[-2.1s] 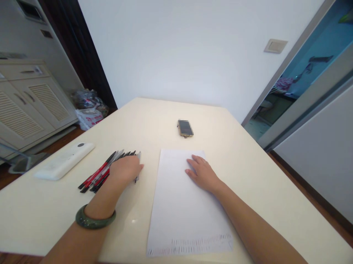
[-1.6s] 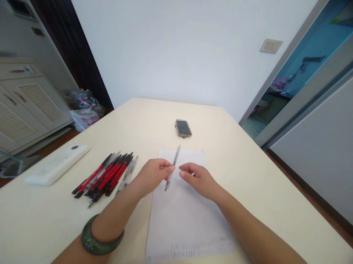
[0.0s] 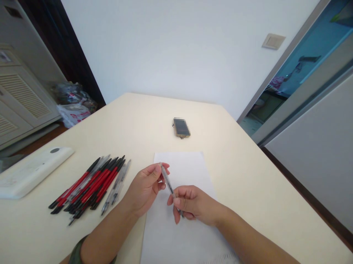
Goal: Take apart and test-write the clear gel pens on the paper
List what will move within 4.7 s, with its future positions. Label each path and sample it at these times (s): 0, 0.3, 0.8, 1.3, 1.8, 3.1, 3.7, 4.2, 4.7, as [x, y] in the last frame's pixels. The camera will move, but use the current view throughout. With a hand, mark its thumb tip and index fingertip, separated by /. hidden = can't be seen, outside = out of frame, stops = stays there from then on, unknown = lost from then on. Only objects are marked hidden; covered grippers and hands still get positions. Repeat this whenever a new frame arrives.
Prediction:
clear gel pen (barrel with clicker): [175, 198] [175, 196] [174, 199] [174, 198] [175, 197] [182, 203] [182, 207] [181, 210] [181, 212]
frosted pen grip section: [165, 175] [164, 171] [165, 176] [164, 172] [164, 172] [167, 179] [169, 175] [161, 169] [157, 167]
left hand: [162, 166]/[167, 167] [161, 165]/[167, 161] [163, 167]/[167, 169] [160, 165]/[166, 164] [159, 164]/[167, 163] [165, 168]/[165, 173] [169, 172]/[171, 165] [160, 166]/[159, 159] [155, 162]/[156, 155]
right hand: [174, 200]/[170, 205] [174, 199]/[172, 204] [173, 204]/[173, 209] [173, 203]/[173, 208] [173, 202]/[174, 207] [176, 193]/[172, 194] [177, 192]/[176, 200] [174, 196]/[172, 203] [174, 199]/[172, 205]

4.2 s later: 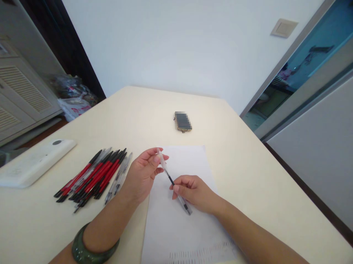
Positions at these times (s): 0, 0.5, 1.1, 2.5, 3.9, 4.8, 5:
clear gel pen (barrel with clicker): [181, 200] [182, 202] [187, 201] [180, 199] [190, 223] [186, 211] [185, 211]
frosted pen grip section: [163, 161] [158, 159] [159, 160] [160, 169] stops
black ink refill: [171, 180] [170, 182] [175, 175] [183, 169] [192, 189] [183, 179] [183, 180]
small metal pen spring: hidden hidden [170, 166] [184, 158] [181, 164] [171, 169] [171, 169]
left hand: [161, 158]/[161, 151] [157, 154]/[157, 148] [158, 152]/[156, 147] [186, 185]/[188, 177] [196, 201]/[195, 206] [189, 186]/[188, 193] [189, 187]/[188, 193]
right hand: [175, 187]/[173, 194] [175, 190]/[173, 196] [179, 183]/[176, 189] [183, 176]/[180, 180] [183, 164]/[185, 169] [189, 165]/[188, 175] [185, 175]/[185, 182]

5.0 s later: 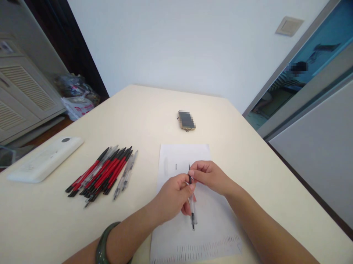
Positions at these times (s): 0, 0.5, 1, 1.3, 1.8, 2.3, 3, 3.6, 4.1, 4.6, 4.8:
clear gel pen (barrel with clicker): [192, 207] [188, 225] [188, 220] [191, 199] [202, 185] [204, 169] [207, 167] [207, 168] [206, 168] [200, 176] [190, 182]
black ink refill: [190, 177] [191, 162] [187, 166] stops
left hand: [196, 184]/[194, 190] [199, 200]/[197, 208] [197, 196]/[195, 204] [194, 180]/[191, 187] [195, 181]/[193, 176] [201, 199]/[200, 196] [201, 199]/[200, 197] [201, 200]/[200, 197] [200, 198]/[200, 197] [198, 188]/[195, 176] [198, 189]/[199, 179]
right hand: [191, 173]/[192, 179] [193, 154]/[195, 161] [188, 157]/[191, 163] [195, 184]/[202, 191] [201, 180]/[205, 186] [204, 165]/[209, 170] [215, 159]/[218, 167] [208, 161]/[212, 168] [204, 163]/[209, 167] [202, 172]/[201, 174] [196, 184]/[195, 184]

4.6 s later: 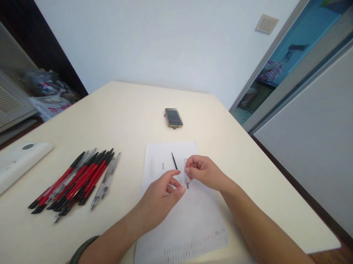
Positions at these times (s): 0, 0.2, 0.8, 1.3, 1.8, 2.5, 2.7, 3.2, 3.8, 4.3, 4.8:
clear gel pen (barrel with clicker): [186, 175] [176, 182] [173, 182] [174, 182] [177, 179] [175, 183] stops
black ink refill: [175, 162] [175, 162] [175, 162] [180, 156] [196, 151] [180, 166] stops
small metal pen spring: [163, 166] [163, 166] [163, 166] [163, 166] [163, 166] [163, 166] [163, 166] [164, 164] [187, 149] [184, 151] [185, 151]
left hand: [183, 187]/[181, 175] [183, 188]/[184, 177] [178, 188]/[179, 187] [178, 188]/[179, 187] [178, 188]/[182, 183] [178, 188]/[181, 186] stops
right hand: [187, 170]/[187, 172] [180, 183]/[179, 184] [177, 163]/[179, 163] [182, 159]/[183, 160] [198, 146]/[196, 152] [195, 148]/[184, 154] [178, 155]/[180, 160] [166, 165]/[167, 167] [190, 153]/[188, 149] [189, 151]/[186, 147] [190, 151]/[186, 146]

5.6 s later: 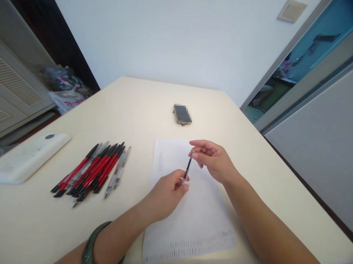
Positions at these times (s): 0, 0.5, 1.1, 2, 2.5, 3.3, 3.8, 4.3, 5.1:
clear gel pen (barrel with clicker): [184, 180] [184, 180] [184, 183] [183, 182] [184, 182] [182, 172] [182, 171] stops
frosted pen grip section: [161, 161] [161, 161] [161, 160] [202, 140] [197, 143] [195, 152] [192, 154] [192, 153] [191, 157]
left hand: [187, 185]/[189, 184] [186, 185]/[187, 184] [188, 188]/[187, 188] [188, 187]/[188, 187] [188, 187]/[188, 187] [186, 175]/[188, 178] [186, 175]/[188, 179] [185, 172]/[187, 176] [182, 170]/[184, 180]
right hand: [195, 155]/[191, 144] [192, 163]/[184, 152] [164, 163]/[165, 159] [207, 138]/[205, 135] [202, 141]/[201, 136] [198, 153]/[198, 151] [195, 154]/[195, 153] [193, 155]/[191, 149] [195, 153]/[191, 149]

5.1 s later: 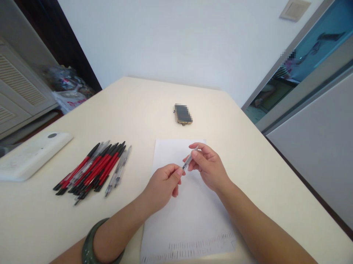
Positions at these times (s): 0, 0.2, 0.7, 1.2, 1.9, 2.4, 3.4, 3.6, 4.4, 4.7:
clear gel pen (barrel with clicker): [183, 169] [183, 168] [182, 169] [183, 169] [183, 168] [182, 168] [183, 178] [182, 182] [212, 146] [228, 150]
frosted pen grip section: [191, 156] [190, 156] [191, 158] [191, 158] [191, 158] [190, 156] [190, 163] [189, 164] [192, 154] [215, 165]
left hand: [181, 169]/[183, 180] [182, 169]/[182, 179] [184, 173]/[182, 178] [184, 172]/[183, 178] [184, 172]/[182, 178] [184, 171]/[182, 177] [185, 179]/[185, 189] [185, 179]/[184, 191] [189, 178]/[190, 178] [191, 188]/[192, 185]
right hand: [194, 153]/[190, 149] [198, 150]/[189, 147] [197, 151]/[193, 153] [198, 150]/[196, 153] [197, 150]/[193, 154] [198, 149]/[193, 152] [194, 153]/[190, 158] [193, 153]/[188, 158] [229, 137]/[221, 139] [244, 133]/[232, 132]

